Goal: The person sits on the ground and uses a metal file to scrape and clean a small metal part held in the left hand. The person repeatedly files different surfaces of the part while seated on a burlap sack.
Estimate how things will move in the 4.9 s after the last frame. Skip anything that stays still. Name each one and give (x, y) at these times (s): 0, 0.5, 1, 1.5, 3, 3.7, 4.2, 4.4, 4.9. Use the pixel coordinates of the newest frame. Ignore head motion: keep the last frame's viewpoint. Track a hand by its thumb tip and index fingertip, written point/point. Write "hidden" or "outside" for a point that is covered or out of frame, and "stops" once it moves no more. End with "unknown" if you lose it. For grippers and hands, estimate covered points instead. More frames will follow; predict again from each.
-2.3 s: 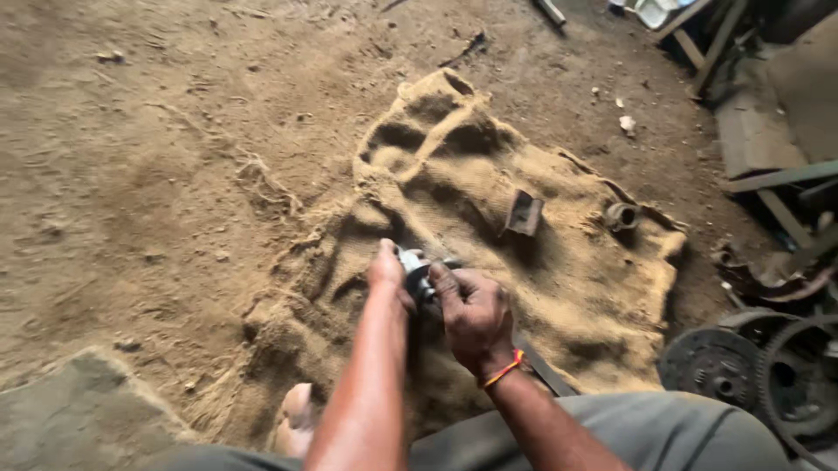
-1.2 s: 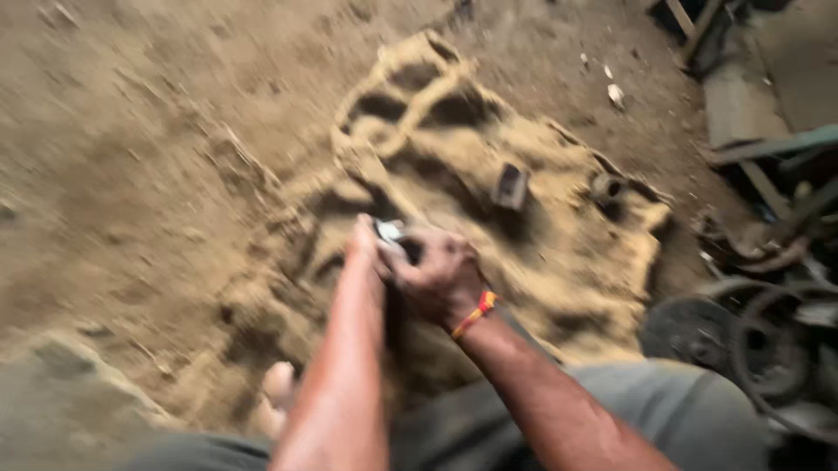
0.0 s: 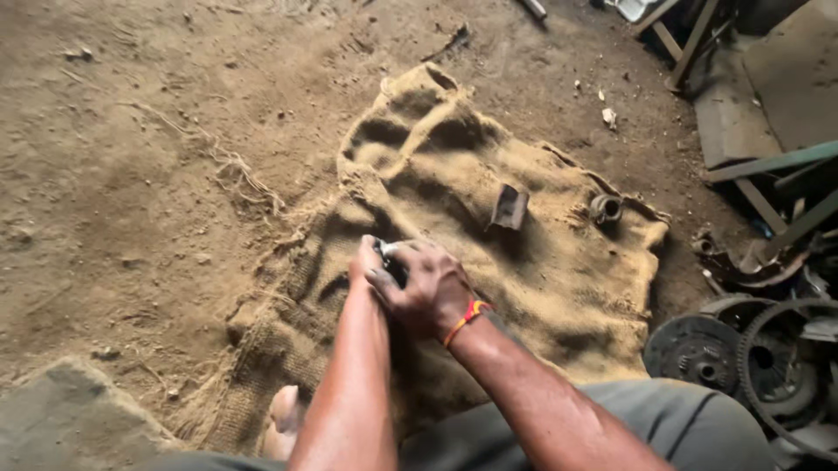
metal clutch cylinder with flange and pushrod: (390, 263) (407, 262) (419, 269) (412, 265) (430, 249) (426, 255) (416, 264) (415, 270) (409, 272)
left hand: (369, 231)/(390, 238) (391, 225)/(406, 238) (401, 235)/(412, 242) (381, 223)/(414, 240) (390, 230)/(413, 221) (393, 229)/(414, 222) (398, 239)/(420, 245) (401, 243)/(424, 249) (393, 246)/(413, 253)
right hand: (370, 269)/(387, 252) (405, 298)/(416, 251) (441, 309)/(455, 293) (440, 308)/(440, 299) (449, 283)/(448, 263) (450, 279)/(454, 259) (442, 296)/(440, 269) (429, 299)/(432, 254) (432, 272)/(416, 239)

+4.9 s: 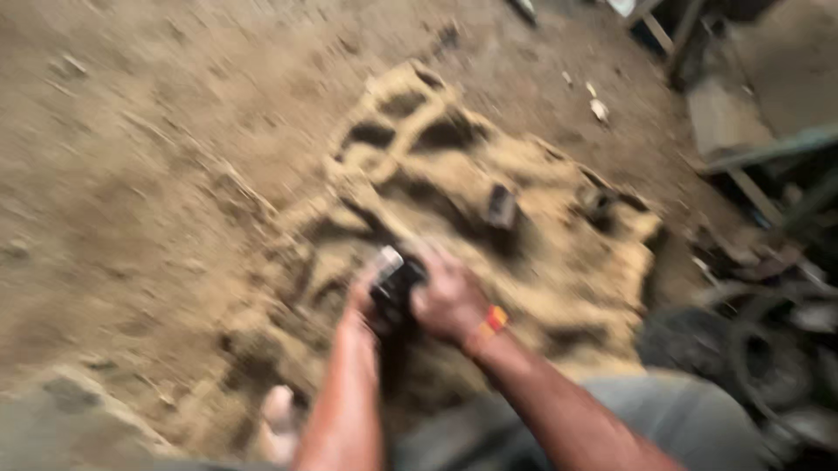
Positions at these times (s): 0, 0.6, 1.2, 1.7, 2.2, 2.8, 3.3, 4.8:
metal clutch cylinder with flange and pushrod: (395, 281) (378, 283) (363, 281) (373, 286) (364, 283) (368, 276) (387, 262) (380, 262)
left hand: (379, 257)/(399, 263) (367, 253)/(392, 252) (356, 256)/(380, 248) (370, 253)/(397, 245) (365, 247)/(395, 240) (359, 251)/(393, 242) (370, 246)/(397, 243) (378, 243)/(403, 239)
right hand: (416, 281)/(398, 249) (406, 293)/(388, 253) (393, 288)/(380, 255) (388, 285)/(377, 251) (381, 278)/(373, 247) (375, 276)/(366, 236) (455, 221)/(462, 169) (381, 195)/(417, 117)

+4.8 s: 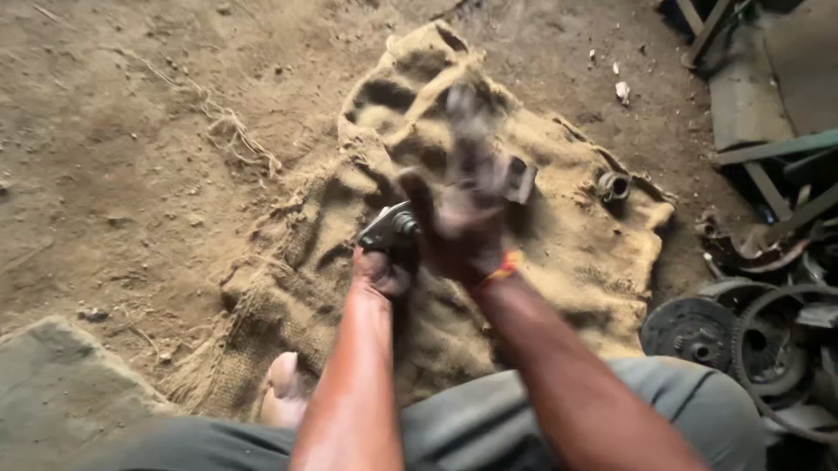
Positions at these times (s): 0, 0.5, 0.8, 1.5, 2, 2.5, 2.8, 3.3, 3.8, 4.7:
metal clutch cylinder with flange and pushrod: (395, 228) (415, 231) (440, 246) (452, 234) (454, 222) (446, 237) (440, 228) (450, 229) (475, 219) (451, 220)
left hand: (396, 208)/(421, 207) (392, 206)/(418, 209) (420, 211)/(429, 217) (432, 215)/(422, 214) (438, 254)/(425, 254) (438, 265)/(433, 264) (417, 255)/(414, 252) (435, 262)/(439, 252) (454, 283)/(448, 278) (451, 285)/(447, 289)
right hand: (426, 148)/(472, 67) (480, 126)/(490, 75) (481, 269)/(483, 252) (454, 260)/(444, 260) (451, 257)/(441, 255) (452, 260)/(437, 267) (452, 261)/(434, 261) (440, 260)/(431, 258) (440, 251)/(444, 256) (434, 256)/(436, 259)

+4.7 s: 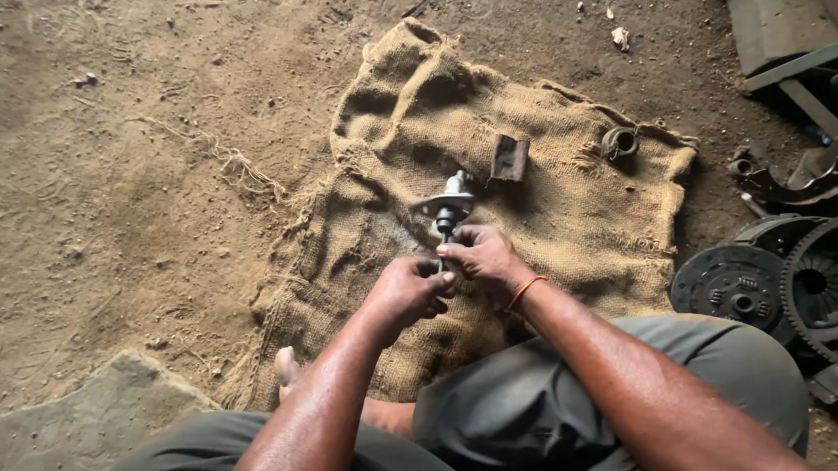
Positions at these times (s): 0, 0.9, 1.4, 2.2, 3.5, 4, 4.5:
metal clutch cylinder with flange and pushrod: (448, 213) (449, 219) (404, 227) (390, 242) (393, 226) stops
left hand: (451, 276)/(451, 280) (429, 261)/(425, 262) (383, 223)/(385, 226) (383, 231)/(370, 247) (371, 220)/(375, 221) (366, 221)/(368, 220) (373, 219)/(372, 221)
right hand: (443, 250)/(447, 251) (439, 251)/(448, 257) (427, 259)/(427, 260) (444, 245)/(444, 250) (465, 236)/(454, 223) (453, 233)/(459, 228) (466, 223)/(461, 235)

